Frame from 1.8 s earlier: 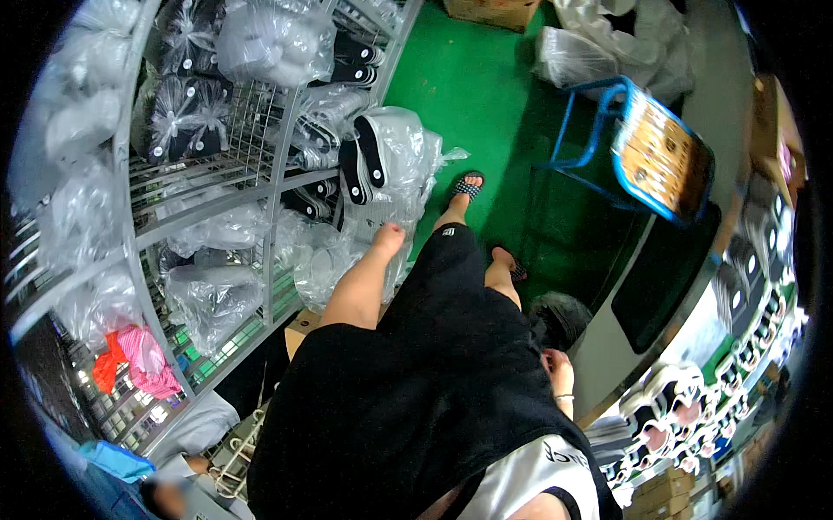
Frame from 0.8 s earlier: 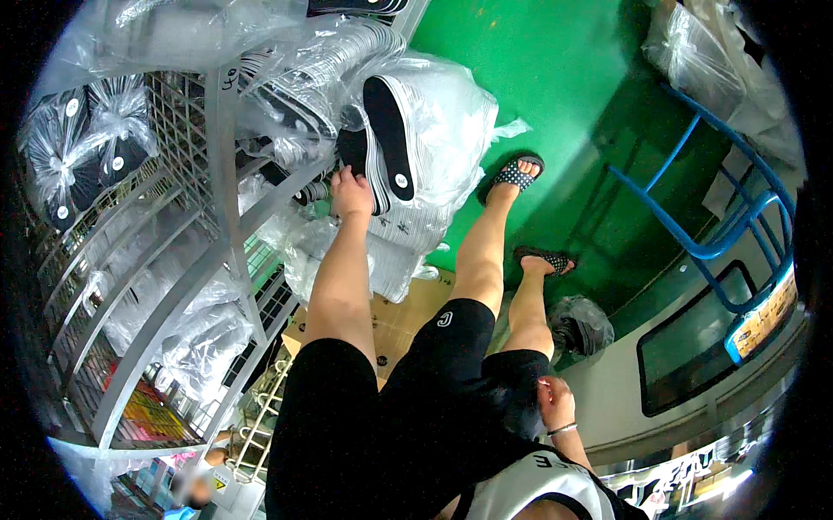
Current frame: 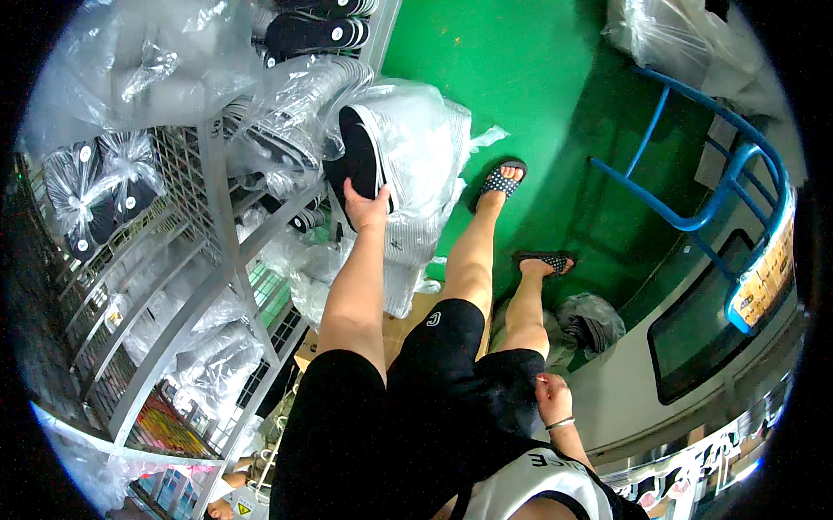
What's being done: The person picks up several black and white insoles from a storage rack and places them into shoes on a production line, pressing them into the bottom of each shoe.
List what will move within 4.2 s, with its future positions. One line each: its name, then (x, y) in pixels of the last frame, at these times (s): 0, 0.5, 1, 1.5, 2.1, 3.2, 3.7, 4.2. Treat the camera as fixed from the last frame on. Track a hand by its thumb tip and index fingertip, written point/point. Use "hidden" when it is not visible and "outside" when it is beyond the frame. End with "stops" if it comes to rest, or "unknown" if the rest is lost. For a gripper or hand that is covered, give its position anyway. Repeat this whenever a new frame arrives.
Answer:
black insole with grey underside: (338, 177) (480, 302) (653, 495) (645, 511) (666, 485) (666, 464) stops
black insole with grey underside: (361, 155) (499, 313) (644, 496) outside hidden hidden hidden hidden
white and black sneaker with pink lining: (677, 478) (677, 478) (677, 478) (677, 478) (680, 462) stops
left hand: (387, 187)/(347, 180) (488, 387)/(474, 340) outside/(647, 498) outside (678, 478)/(685, 469) (676, 474)/(683, 470) (661, 479)/(674, 464) (676, 472)/(677, 471)
right hand: (541, 383)/(541, 377) (503, 410)/(518, 377) outside/(609, 517) outside (647, 509)/(645, 507) (669, 471)/(662, 469) (666, 469)/(681, 457) (650, 485)/(649, 473)

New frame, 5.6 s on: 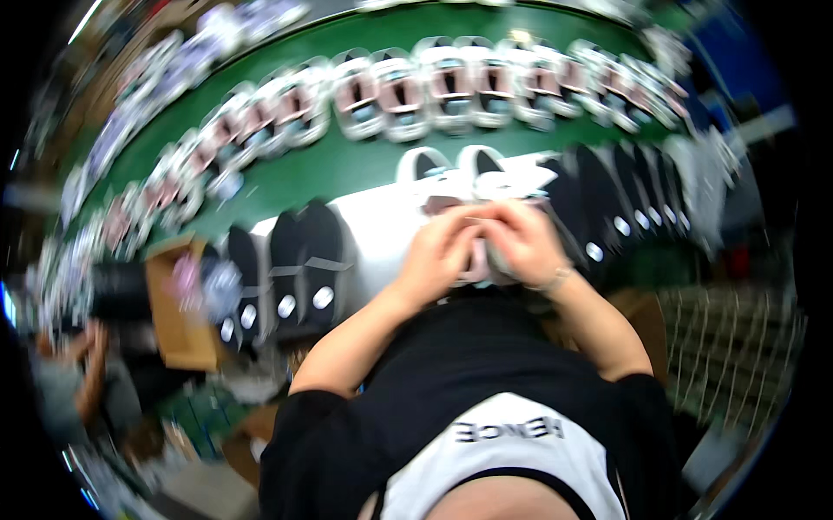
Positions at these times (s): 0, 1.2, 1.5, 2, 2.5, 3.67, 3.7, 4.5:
black insole with grey underside: hidden (606, 264) (581, 270) (544, 228) (525, 206) hidden hidden hidden
white and black sneaker with pink lining: (432, 201) (477, 206) (477, 206) (477, 206) (477, 206) (477, 206) (477, 206) (479, 194)
white and black sneaker with pink lining: (495, 192) (532, 213) (521, 214) (528, 206) (520, 203) (537, 208) stops
left hand: (477, 233)/(480, 213) (536, 193)/(524, 179) (532, 194)/(526, 190) (524, 185)/(522, 182) (522, 186)/(518, 179) (561, 205)/(556, 190) (569, 206)/(561, 187) (534, 237)/(511, 211)
right hand: (487, 227)/(481, 218) (600, 236)/(600, 236) (579, 257)/(573, 270) (552, 276)/(558, 255) (515, 220)/(514, 207) (563, 270)/(553, 242) (565, 271)/(559, 249) (531, 261)/(530, 247)

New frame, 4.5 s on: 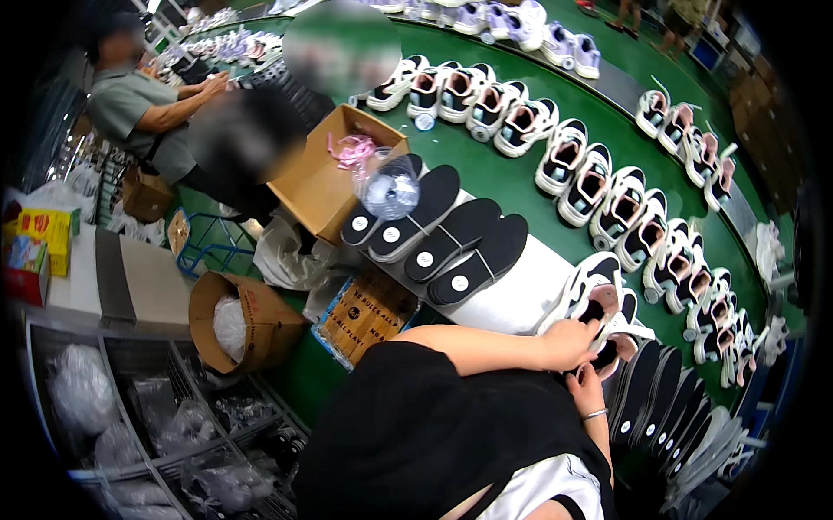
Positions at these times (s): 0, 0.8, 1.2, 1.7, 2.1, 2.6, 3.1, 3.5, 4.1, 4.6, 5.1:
white and black sneaker with pink lining: (583, 296) (282, 277) (327, 346) (348, 361) stops
white and black sneaker with pink lining: (612, 341) (409, 294) (358, 323) (374, 331) stops
white and black sneaker with pink lining: (665, 109) (665, 109) (665, 109) (665, 109) (665, 109) (660, 115) (686, 129) (623, 306) (621, 326) (610, 331) (611, 333)
white and black sneaker with pink lining: (688, 126) (688, 126) (688, 126) (688, 126) (688, 126) (683, 127) (718, 139) (646, 318) (636, 351) stops
left hand: (591, 357)/(592, 326) (357, 291)/(343, 269) (332, 340)/(324, 321) (324, 248)/(325, 253) (589, 303)/(588, 277) (581, 316)/(583, 297) (593, 303)/(592, 283) (609, 346)/(594, 292) (603, 351)/(617, 339) (634, 300)/(620, 307) (637, 297)/(624, 308)
right hand: (568, 375)/(575, 367) (632, 366)/(635, 350) (578, 338)/(579, 328) (644, 309)/(644, 293) (672, 176)/(677, 158) (666, 135)/(667, 125) (702, 184)/(700, 178) (604, 381)/(615, 371) (627, 402)/(647, 393) (658, 402)/(670, 401) (644, 417)/(669, 409)

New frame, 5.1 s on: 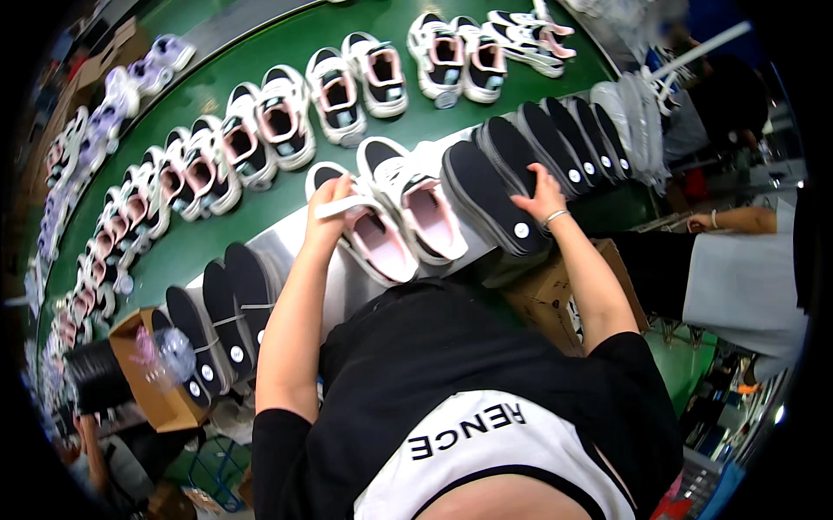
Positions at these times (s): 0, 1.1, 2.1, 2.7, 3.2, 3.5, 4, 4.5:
stack of black insoles: (489, 198) (477, 198) (472, 196) (478, 194) (548, 233) (504, 335) (450, 443) (549, 402)
stack of black insoles: (521, 162) (512, 173) (510, 169) (514, 162) (578, 205) (558, 288) (420, 450) (482, 419)
left hand: (346, 175)/(356, 189) (479, 205)/(456, 204) (466, 213)/(452, 205) (467, 207)/(465, 207) (553, 268)/(523, 227) (525, 375)/(481, 331) (471, 437)/(464, 438) (551, 399)/(554, 399)
right hand: (519, 200)/(533, 168) (516, 191)/(515, 182) (512, 188)/(513, 183) (514, 191)/(515, 179) (579, 248)/(565, 217) (570, 319)/(545, 292) (440, 453)/(417, 437) (486, 418)/(471, 413)

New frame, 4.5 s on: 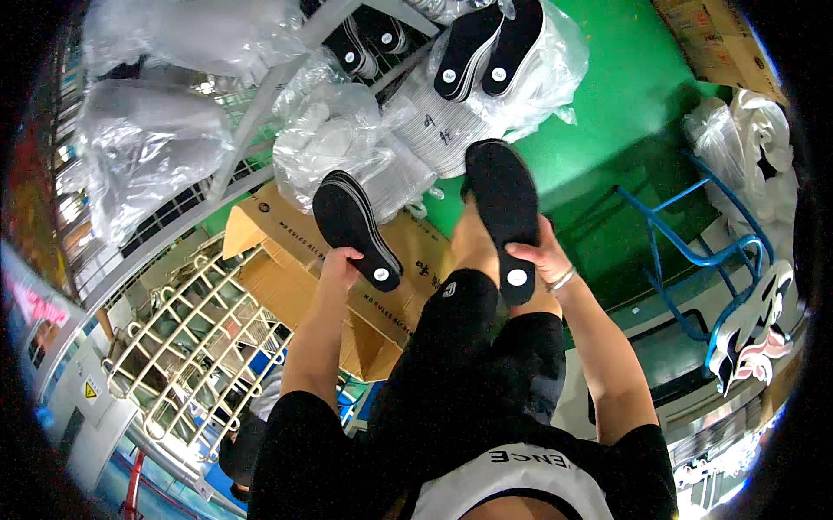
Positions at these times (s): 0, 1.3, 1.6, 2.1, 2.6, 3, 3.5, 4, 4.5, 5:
stack of black insoles: (355, 230) (420, 175) stops
stack of black insoles: (504, 214) (457, 148) stops
stack of black insoles: (466, 52) (474, 46) (454, 66) (679, 324) (583, 510) (579, 476) stops
stack of black insoles: (513, 45) (524, 42) (571, 114) (672, 378) (556, 517) (551, 483) stops
left hand: (362, 248)/(353, 245) (446, 80)/(450, 89) (408, 111)/(417, 108) (575, 341)/(607, 302) (573, 488)/(587, 479) (554, 462)/(568, 450) (586, 377)/(588, 362) (517, 110)/(517, 96) (481, 84)/(475, 58) (465, 77)/(460, 72)
right hand: (508, 248)/(521, 209) (504, 77)/(519, 78) (553, 163)/(551, 148) (607, 374)/(622, 336) (543, 489)/(547, 481) (530, 465)/(524, 456) (515, 408)/(512, 404) (563, 210)/(567, 198) (525, 141)/(519, 127) (532, 117)/(537, 107)

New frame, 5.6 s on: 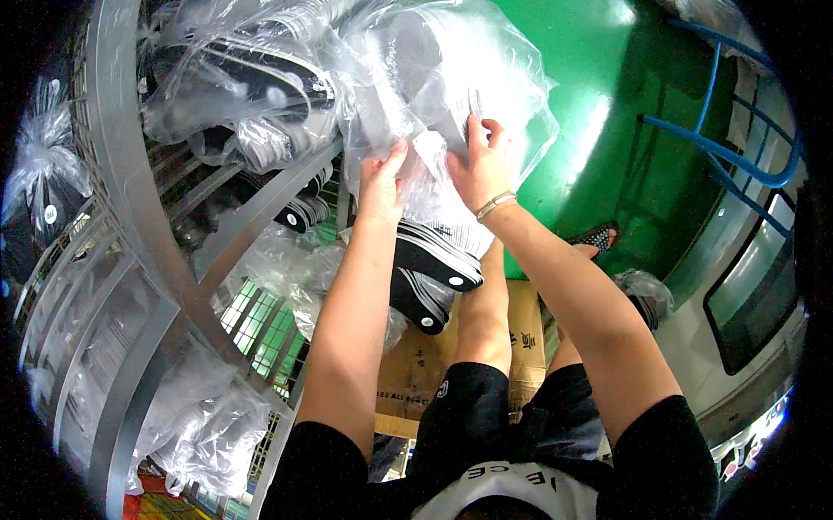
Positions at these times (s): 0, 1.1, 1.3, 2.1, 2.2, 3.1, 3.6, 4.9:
stack of black insoles with grey undersides: (391, 110) (710, 437) hidden hidden hidden (693, 463) (683, 451) (695, 492)
stack of black insoles with grey undersides: (449, 91) (723, 452) hidden hidden (698, 503) (665, 465) (661, 466) (681, 508)
clear plastic bag: (445, 104) (455, 156) (455, 156) hidden hidden hidden hidden hidden
left hand: (400, 143)/(394, 147) (654, 466)/(676, 414) (718, 468)/(737, 429) unknown
right hand: (451, 158)/(478, 120) (651, 490)/(675, 479) (713, 489)/(742, 431) unknown

